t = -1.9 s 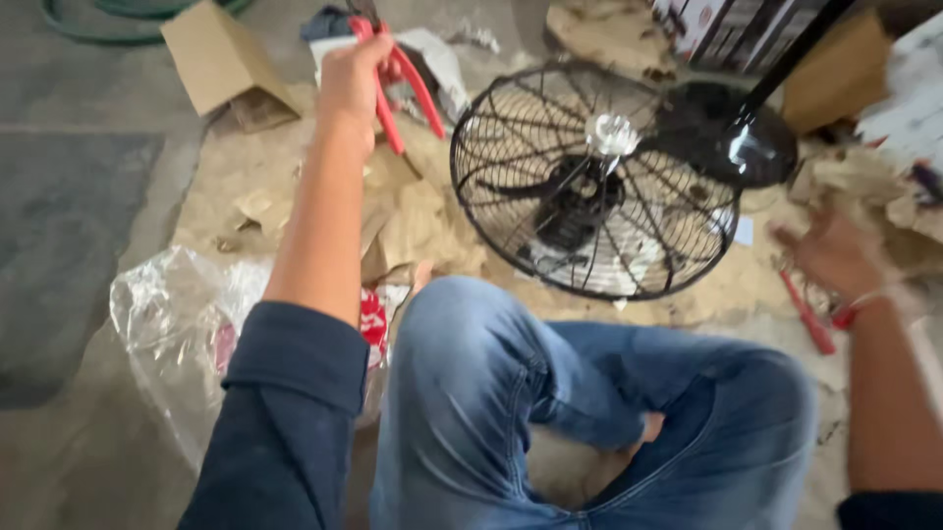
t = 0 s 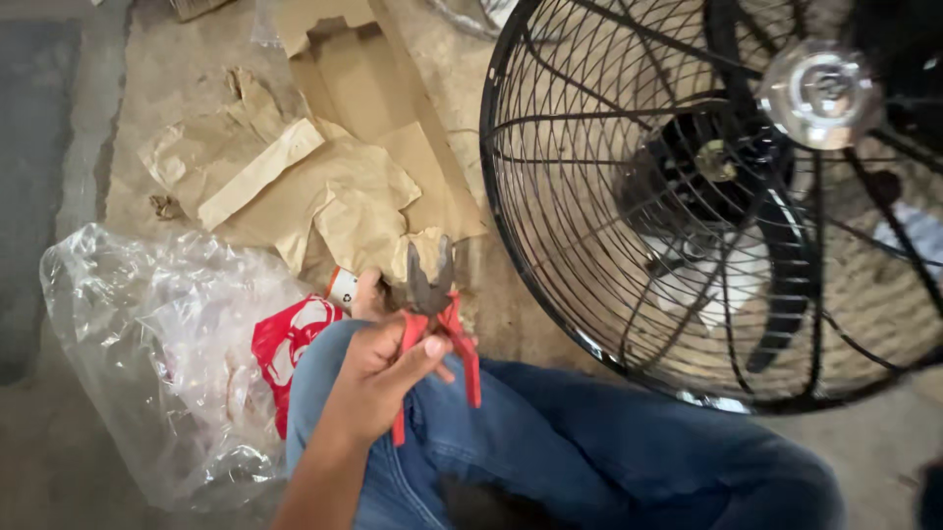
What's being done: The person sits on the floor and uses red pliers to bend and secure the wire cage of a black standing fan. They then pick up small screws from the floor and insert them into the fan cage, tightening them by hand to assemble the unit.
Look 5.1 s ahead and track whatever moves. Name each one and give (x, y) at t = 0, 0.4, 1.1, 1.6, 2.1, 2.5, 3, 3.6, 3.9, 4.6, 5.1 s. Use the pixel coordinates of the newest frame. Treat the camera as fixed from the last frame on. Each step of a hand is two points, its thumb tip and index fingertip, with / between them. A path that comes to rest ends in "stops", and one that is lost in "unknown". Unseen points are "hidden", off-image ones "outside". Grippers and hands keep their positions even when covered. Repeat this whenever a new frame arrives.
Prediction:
red-handled pliers: (433, 321) (420, 350) (425, 368) (486, 447) (511, 463) (517, 468) (524, 459) (564, 443) (594, 421) (605, 406) (611, 412)
black standing fan with wire cage: (722, 180) (722, 180) (703, 184) (696, 185) (692, 193) (711, 202) (714, 201) (714, 201) (743, 186) (729, 199) (734, 201)
left hand: (436, 341)/(456, 338) (419, 373)/(447, 362) (428, 378)/(453, 371) (486, 435)/(507, 438) (510, 474)/(530, 472) (514, 478)/(529, 484) (519, 476)/(539, 485) (519, 313)/(482, 293) (550, 237)/(515, 272) (524, 222)/(510, 239) (556, 257)/(544, 261)
right hand: (799, 162)/(870, 121) (622, 355)/(737, 231) (680, 301)/(784, 162) (670, 298)/(757, 164) (657, 289)/(751, 181) (682, 292)/(771, 183) (530, 503)/(540, 471) (543, 487)/(553, 472) (582, 468)/(595, 455) (590, 446)/(607, 437) (593, 434)/(612, 457)

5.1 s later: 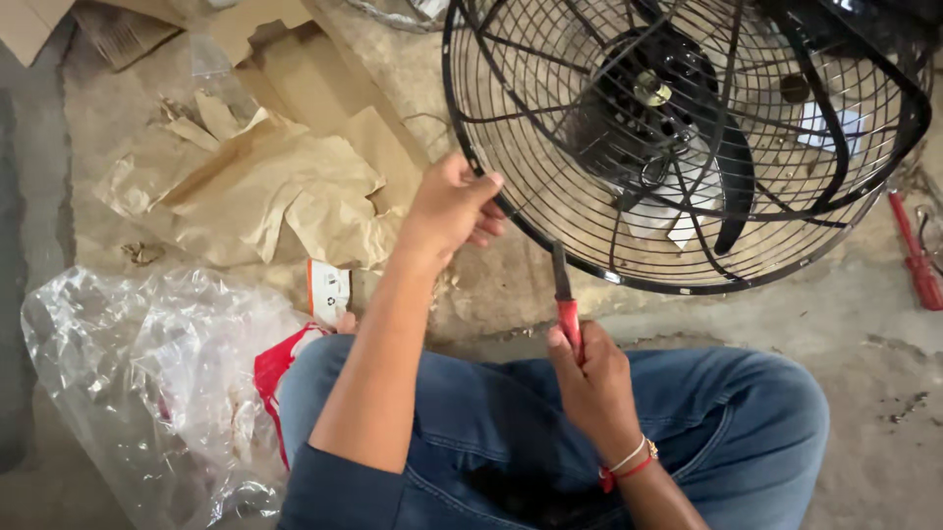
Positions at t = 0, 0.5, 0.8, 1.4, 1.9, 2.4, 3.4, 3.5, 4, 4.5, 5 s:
red-handled pliers: (567, 311) (566, 306) (566, 306) (564, 306) (565, 307) (527, 318) (541, 239) stops
black standing fan with wire cage: (659, 97) (654, 90) (653, 93) (657, 83) (642, 96) (624, 75) (617, 82) stops
left hand: (496, 174)/(488, 182) (501, 179)/(488, 182) (502, 178)/(488, 181) (505, 176)/(521, 206) (506, 183)/(526, 218) (494, 196)/(511, 225) (458, 207)/(485, 234) (459, 206)/(489, 232) (457, 199)/(487, 229) (448, 195)/(484, 227) (456, 192)/(474, 212)
right hand: (553, 332)/(572, 350) (556, 321)/(556, 354) (553, 322)/(553, 350) (553, 321)/(562, 347) (557, 320)/(555, 356) (525, 342)/(543, 343) (573, 247)/(537, 230) (570, 240)/(534, 224) (553, 238)/(523, 226) (550, 237)/(521, 225) (558, 261)/(555, 261)

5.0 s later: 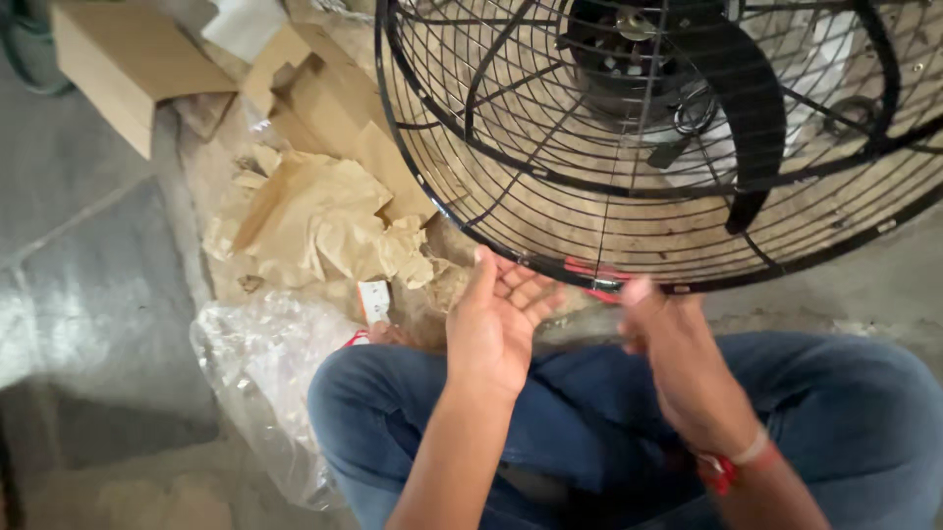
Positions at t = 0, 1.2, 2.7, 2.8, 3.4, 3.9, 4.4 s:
red-handled pliers: (592, 277) hidden (480, 299) (477, 302) (460, 311) (442, 309) (423, 314)
black standing fan with wire cage: (639, 53) (655, 87) (635, 73) (635, 73) (635, 73) (635, 73) (621, 80)
left hand: (480, 251)/(507, 267) (437, 236)/(462, 247) (481, 305)/(501, 284) (469, 298)/(497, 281) (447, 284)/(494, 292) (468, 324)/(469, 310) (452, 329)/(445, 330)
right hand: (619, 302)/(621, 294) (565, 353)/(599, 342) (443, 374)/(483, 344) (435, 375)/(477, 341) (415, 388)/(463, 353) (408, 389)/(434, 356) (522, 311)/(545, 260)

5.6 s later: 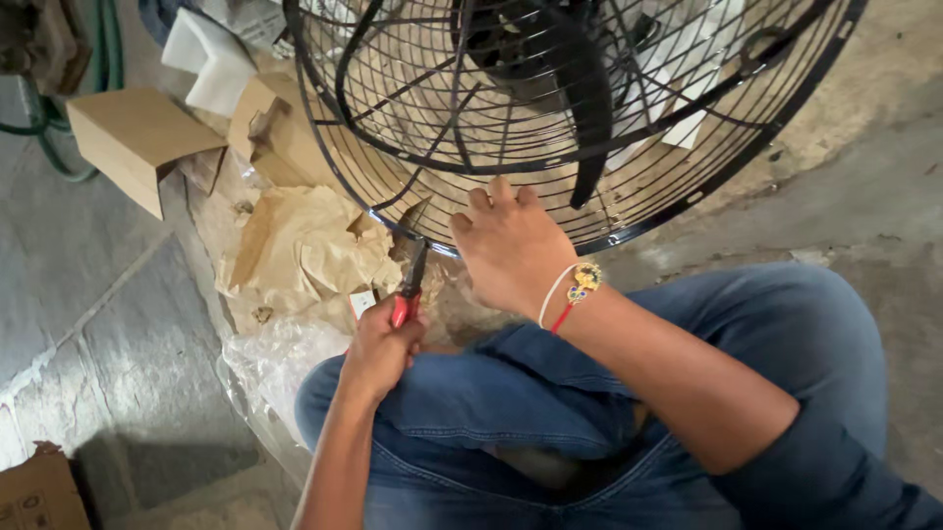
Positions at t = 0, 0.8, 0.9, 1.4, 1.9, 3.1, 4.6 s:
black standing fan with wire cage: (533, 44) (543, 35) (545, 36) (556, 45) (558, 46) (548, 52) (551, 70)
left hand: (425, 319)/(423, 322) (438, 306)/(437, 313) (438, 304)/(437, 311) (427, 303)/(424, 314) (442, 313)/(424, 315) (441, 309)/(434, 304) (439, 316)/(428, 312)
right hand: (475, 266)/(476, 232) (491, 250)/(490, 229) (489, 251)/(490, 230) (496, 247)/(492, 226) (495, 239)/(485, 220) (416, 197)/(424, 131) (411, 207)/(415, 120)

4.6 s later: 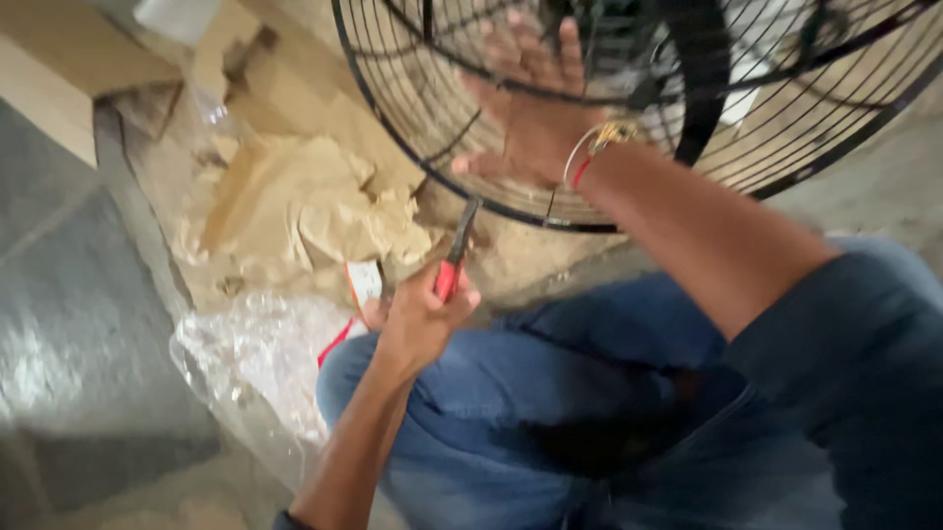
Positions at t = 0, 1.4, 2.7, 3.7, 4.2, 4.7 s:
left hand: (476, 292)/(462, 287) (479, 283)/(460, 272) (494, 270)/(482, 263) (511, 289)/(495, 274) (508, 285)/(487, 272) (506, 271)/(488, 257)

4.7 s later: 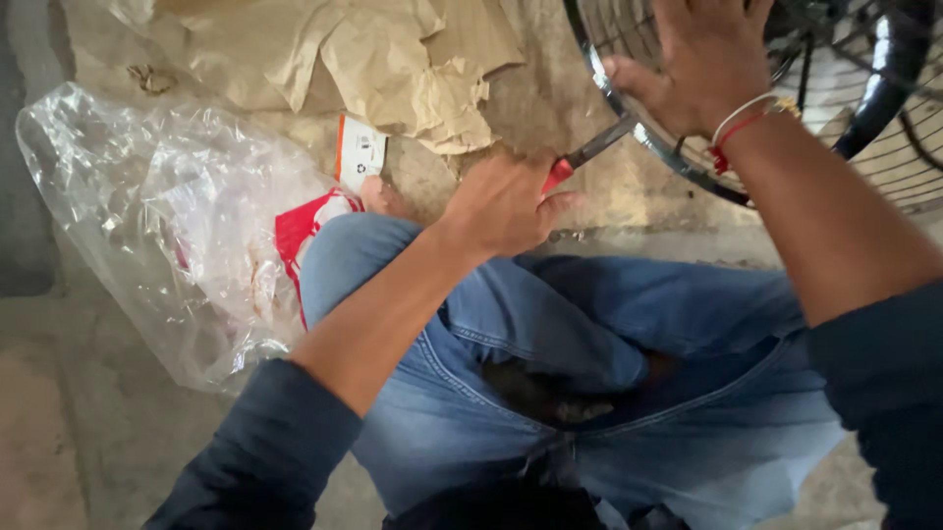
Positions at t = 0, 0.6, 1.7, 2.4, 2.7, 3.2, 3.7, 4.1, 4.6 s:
red-handled pliers: (560, 171) (528, 167) (730, 291) stops
black standing fan with wire cage: hidden outside outside outside outside outside (905, 26) outside outside
left hand: (576, 201)/(553, 177) (537, 166)/(528, 172) (642, 69)/(631, 94) (666, 132)/(710, 189) (659, 142)/(702, 199) (640, 150)/(690, 197) (660, 95)/(721, 153) (678, 158)/(689, 202) (706, 160)/(704, 153)

